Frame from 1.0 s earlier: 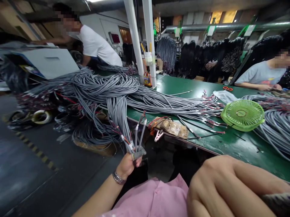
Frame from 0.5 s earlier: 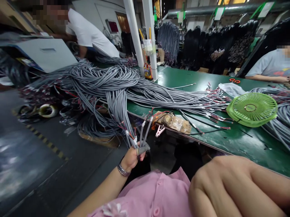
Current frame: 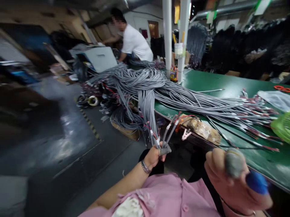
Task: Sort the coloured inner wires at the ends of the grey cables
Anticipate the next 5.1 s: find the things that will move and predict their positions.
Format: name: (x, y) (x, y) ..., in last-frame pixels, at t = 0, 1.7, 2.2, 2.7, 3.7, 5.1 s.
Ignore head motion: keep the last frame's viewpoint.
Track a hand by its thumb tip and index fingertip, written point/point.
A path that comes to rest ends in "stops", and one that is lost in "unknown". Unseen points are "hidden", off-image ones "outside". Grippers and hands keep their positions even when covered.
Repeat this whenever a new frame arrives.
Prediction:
bunch of grey cables with coloured wire ends: (155, 136) (136, 144) (145, 148) (138, 138) (150, 149) (151, 148)
left hand: (169, 150)/(168, 152) (133, 162)/(140, 159) (158, 177)/(161, 171) (149, 163)/(147, 141) (174, 159)/(171, 146) (176, 167)/(175, 164)

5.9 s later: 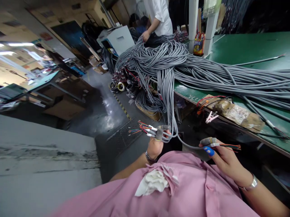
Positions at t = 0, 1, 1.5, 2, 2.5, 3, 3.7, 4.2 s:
bunch of grey cables with coloured wire ends: (171, 125) (173, 117) (171, 116) (178, 121) stops
left hand: (160, 130)/(167, 130) (179, 134)/(184, 131) (183, 132)/(184, 124) (205, 135)/(205, 131) (198, 131)/(197, 138) (203, 135)/(198, 137) (202, 132)/(198, 137) (200, 132)/(197, 137)
right hand: (208, 151)/(201, 145) (182, 144)/(180, 130) (193, 135)/(190, 130) (194, 143)/(193, 144) (205, 134)/(200, 131) (202, 128)/(203, 131) (201, 128)/(200, 130) (201, 130)/(203, 133)

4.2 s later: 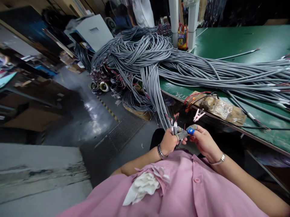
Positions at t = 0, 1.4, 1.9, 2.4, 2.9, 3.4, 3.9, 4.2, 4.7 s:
bunch of grey cables with coloured wire ends: (166, 122) (166, 123) (166, 124) (165, 122) (169, 117) (170, 118) (169, 119) stops
left hand: (188, 132)/(186, 137) (187, 132)/(185, 139) (188, 135)/(186, 141) (185, 131)/(183, 138) (195, 127)/(191, 131) (196, 128)/(192, 132) (194, 128)/(192, 134) (194, 125)/(190, 131) (194, 129)/(191, 135)
right hand: (189, 130)/(191, 132) (187, 131)/(185, 130) (188, 130)/(190, 134) (203, 124)/(196, 129) (207, 112)/(194, 116) (209, 110)/(194, 116) (205, 114)/(199, 117) (206, 112)/(195, 117) (211, 111)/(197, 115)

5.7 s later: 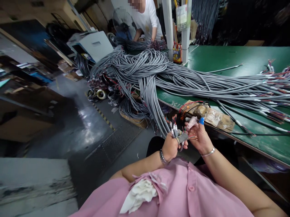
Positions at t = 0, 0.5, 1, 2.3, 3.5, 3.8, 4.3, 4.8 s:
left hand: (187, 134)/(186, 142) (186, 132)/(185, 139) (187, 131)/(186, 138) (186, 130)/(185, 137) (186, 137)/(186, 143) (187, 142)/(185, 148) (183, 137)/(183, 143) (181, 135)/(182, 140)
right hand: (202, 119)/(190, 122) (197, 120)/(191, 122) (200, 118)/(191, 123) (197, 119)/(188, 122) (189, 137)/(189, 139) (184, 137)/(184, 139) (183, 134)/(182, 136) (185, 136)/(187, 137)

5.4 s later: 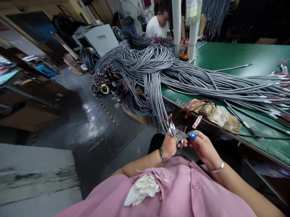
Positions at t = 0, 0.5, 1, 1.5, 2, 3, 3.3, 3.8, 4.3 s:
left hand: (185, 133)/(185, 137) (186, 135)/(184, 140) (185, 135)/(184, 141) (187, 137)/(186, 143) (185, 134)/(185, 140) (192, 134)/(189, 137) (193, 134)/(191, 137) (193, 138)/(190, 140) (192, 132)/(190, 138)
right hand: (191, 135)/(191, 137) (196, 129)/(192, 134) (190, 137)/(189, 138) (189, 134)/(188, 136) (190, 134)/(190, 136) (206, 119)/(196, 124) (205, 117)/(196, 121) (210, 118)/(196, 123) (202, 119)/(196, 124)

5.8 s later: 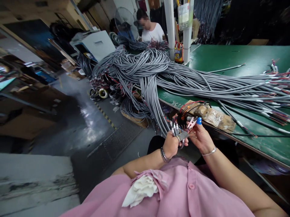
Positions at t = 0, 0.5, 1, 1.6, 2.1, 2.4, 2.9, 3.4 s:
left hand: (187, 132)/(186, 139) (184, 133)/(185, 142) (185, 131)/(186, 139) (184, 130)/(186, 138) (183, 135)/(183, 142) (188, 141)/(186, 145) (186, 137)/(185, 141) (187, 143)/(186, 147)
right hand: (198, 119)/(190, 122) (197, 121)/(192, 122) (198, 118)/(189, 122) (198, 118)/(192, 121) (199, 124)/(190, 131) (189, 137)/(189, 139) (191, 139)/(189, 136) (185, 136)/(185, 139)

